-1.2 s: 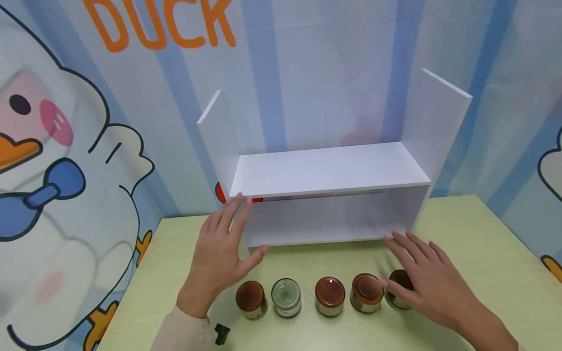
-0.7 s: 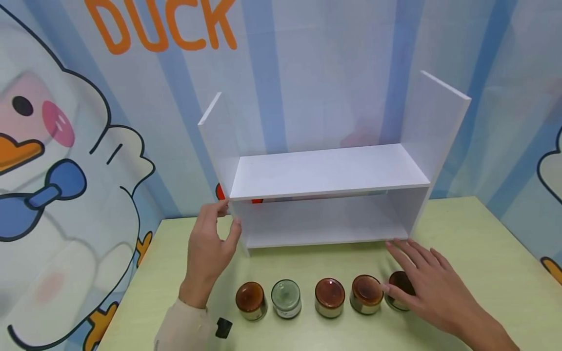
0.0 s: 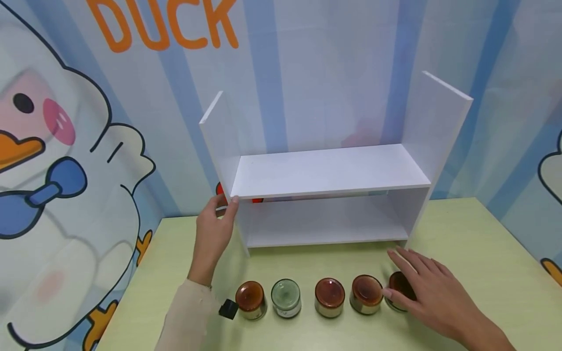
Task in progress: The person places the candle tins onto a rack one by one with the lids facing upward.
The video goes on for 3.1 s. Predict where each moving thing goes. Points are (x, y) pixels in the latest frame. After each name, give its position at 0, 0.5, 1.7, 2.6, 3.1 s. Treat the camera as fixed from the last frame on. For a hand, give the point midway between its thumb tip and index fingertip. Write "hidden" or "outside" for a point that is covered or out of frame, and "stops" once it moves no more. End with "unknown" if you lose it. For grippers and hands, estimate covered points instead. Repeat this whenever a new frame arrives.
right hand: (377, 263) (381, 275) (386, 287) (394, 290) (394, 289)

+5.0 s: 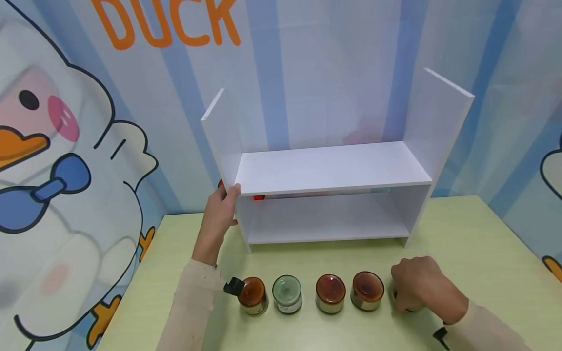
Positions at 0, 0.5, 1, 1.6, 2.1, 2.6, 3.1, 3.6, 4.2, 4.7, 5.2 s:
right hand: (397, 287) (393, 285) (389, 284) (384, 278) (381, 276) (381, 273) (381, 273) (380, 272) (387, 270) (391, 270) (396, 272)

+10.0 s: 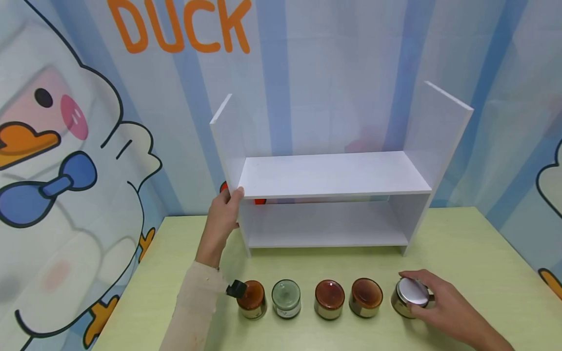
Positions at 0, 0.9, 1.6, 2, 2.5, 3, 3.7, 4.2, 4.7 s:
right hand: (392, 280) (393, 279) (394, 282) (394, 282) (394, 281) (395, 279) (396, 272) stops

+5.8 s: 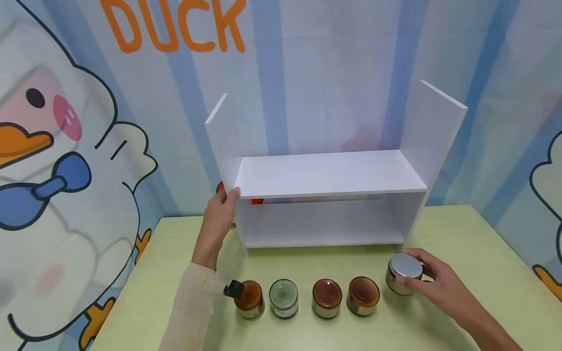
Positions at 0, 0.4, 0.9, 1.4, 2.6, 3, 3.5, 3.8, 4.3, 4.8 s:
amber candle jar with silver lid: (404, 273) (402, 268) (404, 261) (400, 250) (398, 222) (402, 210) (400, 199) (398, 194) (395, 188) (393, 185)
right hand: (389, 256) (387, 251) (388, 242) (387, 232) (386, 209) (389, 199) (388, 188) (386, 183) (383, 177) (381, 175)

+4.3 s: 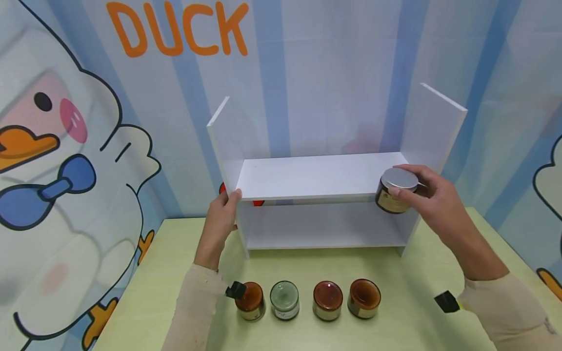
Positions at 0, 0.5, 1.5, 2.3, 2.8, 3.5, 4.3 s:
amber candle jar with silver lid: (396, 190) (394, 187) (386, 181) (384, 176) (383, 172) (383, 166) (383, 162)
right hand: (384, 179) (382, 177) (374, 171) (371, 166) (371, 162) (371, 154) (374, 149)

